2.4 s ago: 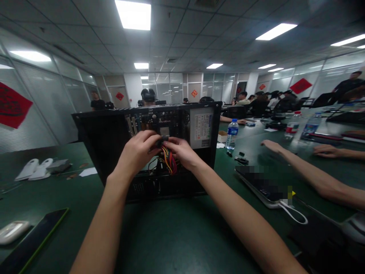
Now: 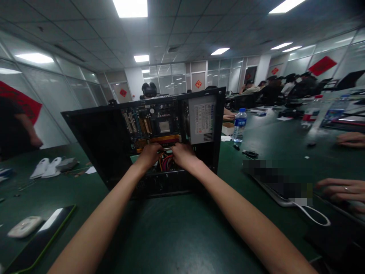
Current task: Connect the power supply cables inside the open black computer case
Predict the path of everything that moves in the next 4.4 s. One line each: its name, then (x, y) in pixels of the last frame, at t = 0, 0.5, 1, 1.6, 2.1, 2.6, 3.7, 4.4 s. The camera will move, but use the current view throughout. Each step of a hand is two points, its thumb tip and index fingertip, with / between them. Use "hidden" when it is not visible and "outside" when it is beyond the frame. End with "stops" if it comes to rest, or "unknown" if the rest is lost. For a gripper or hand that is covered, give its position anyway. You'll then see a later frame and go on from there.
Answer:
right hand: (176, 156)/(174, 154) (176, 156)/(174, 155) (175, 156)/(173, 155) (171, 151)/(169, 151) (171, 150)/(170, 150) (171, 150)/(169, 150) (174, 149)/(174, 151) (175, 149)/(175, 151)

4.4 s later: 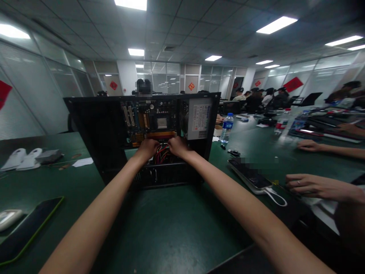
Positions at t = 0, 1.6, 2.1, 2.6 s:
multicolored power cable bundle with black connector: (163, 151) (163, 154) (162, 153) (148, 154)
left hand: (159, 147)/(160, 150) (157, 152)/(155, 154) (156, 151)/(154, 154) (141, 148)/(139, 150)
right hand: (170, 145)/(169, 148) (238, 104)/(230, 95) unknown

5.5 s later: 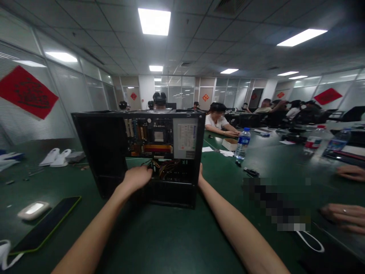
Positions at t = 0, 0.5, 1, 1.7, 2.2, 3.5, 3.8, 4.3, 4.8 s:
multicolored power cable bundle with black connector: (159, 168) (181, 166) (184, 167) (161, 167) (165, 161) (172, 152) (172, 157) (172, 165) (174, 164)
left hand: (150, 170)/(148, 175) (172, 167)/(168, 169) (182, 176)/(178, 173) (168, 155)/(172, 157) (161, 165)/(168, 155) (169, 157)/(170, 137) (169, 162)/(171, 142) (166, 161)/(169, 144) (174, 158)/(174, 165)

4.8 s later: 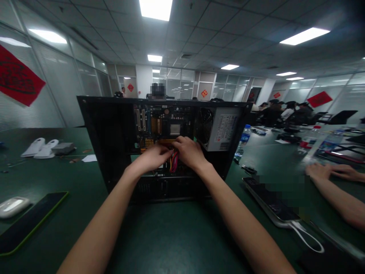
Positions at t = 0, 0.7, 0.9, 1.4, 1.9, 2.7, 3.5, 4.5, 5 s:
left hand: (173, 153)/(172, 161) (170, 158)/(167, 164) (169, 157)/(165, 161) (170, 156)/(167, 163) (169, 157)/(167, 165) (168, 157)/(167, 164) (169, 154)/(166, 158) stops
right hand: (177, 150)/(173, 149) (178, 157)/(175, 154) (178, 157)/(175, 154) (178, 156)/(175, 154) (177, 157)/(174, 154) (177, 155)/(173, 153) (175, 154)/(172, 153) (180, 153)/(178, 155) (181, 154)/(178, 155)

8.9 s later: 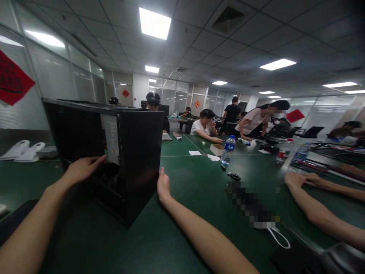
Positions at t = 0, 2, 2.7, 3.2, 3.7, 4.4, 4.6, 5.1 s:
open black computer case: (108, 160) hidden (151, 156) stops
multicolored power cable bundle with black connector: (112, 174) (162, 160) (146, 170) (150, 160) (159, 153) (162, 152) stops
left hand: (104, 160)/(103, 165) (162, 154)/(163, 158) (146, 171)/(147, 175) (150, 152)/(153, 144) (159, 153)/(157, 151) (159, 149)/(158, 146) stops

